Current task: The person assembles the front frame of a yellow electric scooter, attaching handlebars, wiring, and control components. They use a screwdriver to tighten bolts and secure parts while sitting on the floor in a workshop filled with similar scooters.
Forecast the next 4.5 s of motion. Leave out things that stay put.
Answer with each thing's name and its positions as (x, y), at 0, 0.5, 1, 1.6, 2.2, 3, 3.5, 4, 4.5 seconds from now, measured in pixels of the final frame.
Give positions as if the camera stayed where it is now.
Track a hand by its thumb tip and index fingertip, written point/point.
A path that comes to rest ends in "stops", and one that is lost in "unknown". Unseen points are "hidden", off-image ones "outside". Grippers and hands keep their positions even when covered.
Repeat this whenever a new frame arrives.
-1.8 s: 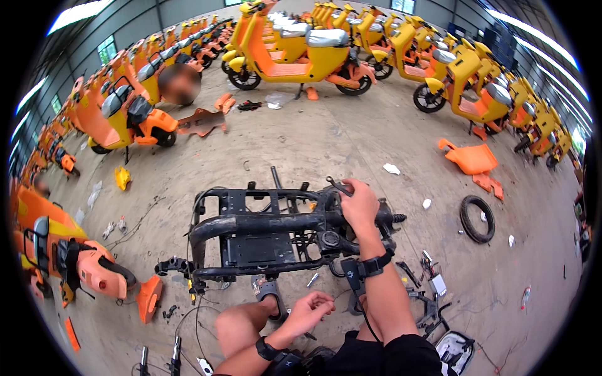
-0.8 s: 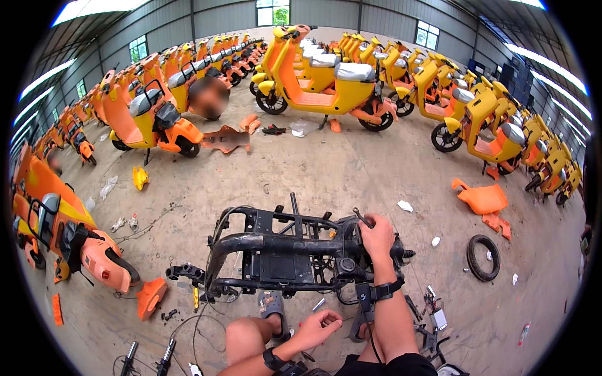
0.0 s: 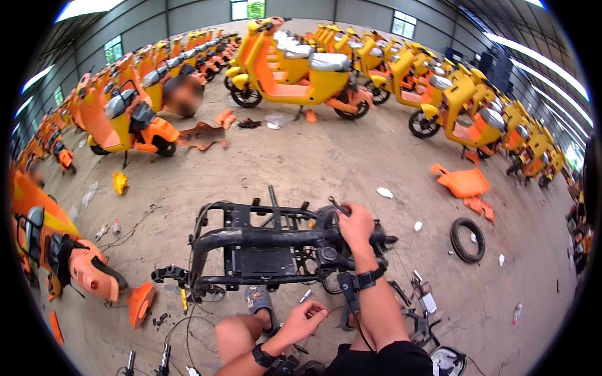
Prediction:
black metal wrench: (340, 208) (334, 207) (330, 205) (329, 206) (331, 206) (345, 201) (362, 203) (365, 205) (374, 208)
right hand: (340, 212)/(345, 206) (335, 214)/(340, 205) (333, 212)/(336, 205) (333, 212)/(336, 206) (335, 212)/(337, 203) (343, 204)/(345, 202) (368, 196)/(364, 198) (375, 198)/(366, 200) (376, 203)/(373, 203)

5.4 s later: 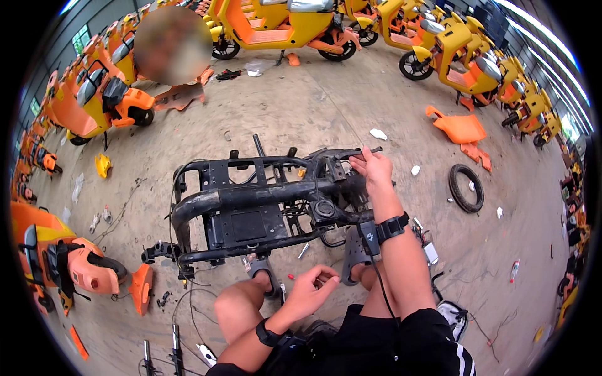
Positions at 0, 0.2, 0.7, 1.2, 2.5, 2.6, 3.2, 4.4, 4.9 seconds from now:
black metal wrench: (361, 154) (358, 142) (313, 146) (338, 178) (361, 175) (361, 173) (357, 138) (345, 154) (343, 147)
left hand: (338, 281)/(336, 276) (348, 281)/(347, 276) (351, 280)/(350, 276) (343, 271)/(341, 269) (343, 276)/(341, 272) (343, 275)/(341, 272) (344, 267)/(343, 265) (341, 266)/(338, 264) (345, 272)/(343, 270)
right hand: (366, 146)/(361, 152) (357, 135)/(353, 140) (324, 152)/(316, 148) (335, 179)/(335, 169) (363, 178)/(364, 174) (366, 176)/(366, 173) (354, 132)/(355, 137) (338, 157)/(346, 157) (336, 157)/(344, 151)

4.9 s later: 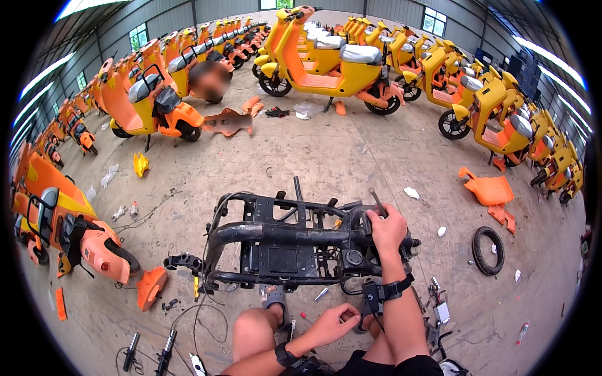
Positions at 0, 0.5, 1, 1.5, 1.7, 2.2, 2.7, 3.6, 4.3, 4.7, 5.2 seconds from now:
black metal wrench: (379, 204) (375, 205) (376, 203) (372, 199) (382, 204) (402, 201) (400, 214) (396, 211) (383, 190) (341, 189) (368, 226)
left hand: (360, 317)/(358, 315) (358, 317)/(357, 314) (354, 318)/(354, 317) (353, 320)/(352, 318) (358, 319)/(356, 317) (354, 319)/(352, 316) (357, 320)/(356, 318) (352, 321)/(351, 319) (349, 293)/(352, 289) (351, 286)/(354, 284) (352, 284)/(356, 282)
right hand: (371, 212)/(379, 208) (370, 213)/(378, 204) (369, 213)/(376, 204) (367, 211)/(376, 201) (376, 208)/(384, 201) (408, 192)/(402, 198) (406, 205)/(399, 208) (400, 204)/(399, 205) (381, 182)/(379, 185) (346, 193)/(345, 187) (374, 240)/(367, 233)

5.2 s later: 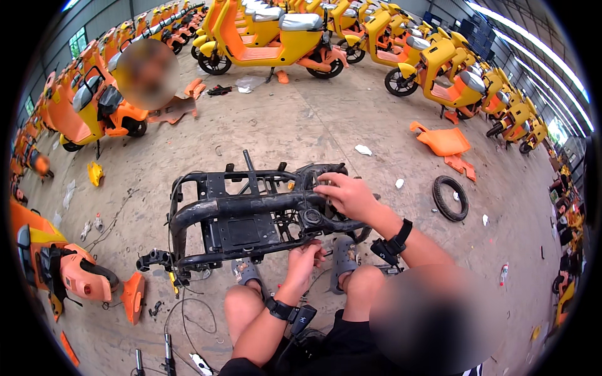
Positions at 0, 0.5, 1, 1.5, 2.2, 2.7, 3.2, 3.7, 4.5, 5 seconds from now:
black metal wrench: (320, 185) (346, 179) (341, 169) hidden hidden hidden hidden hidden (322, 165) (320, 169)
right hand: (328, 198)/(321, 192) (356, 175)/(350, 171) (332, 167)/(338, 169) (318, 174)/(325, 172) (318, 175)/(321, 171) (315, 174)/(318, 170) (320, 173)/(320, 171) (319, 172)/(323, 169) stops

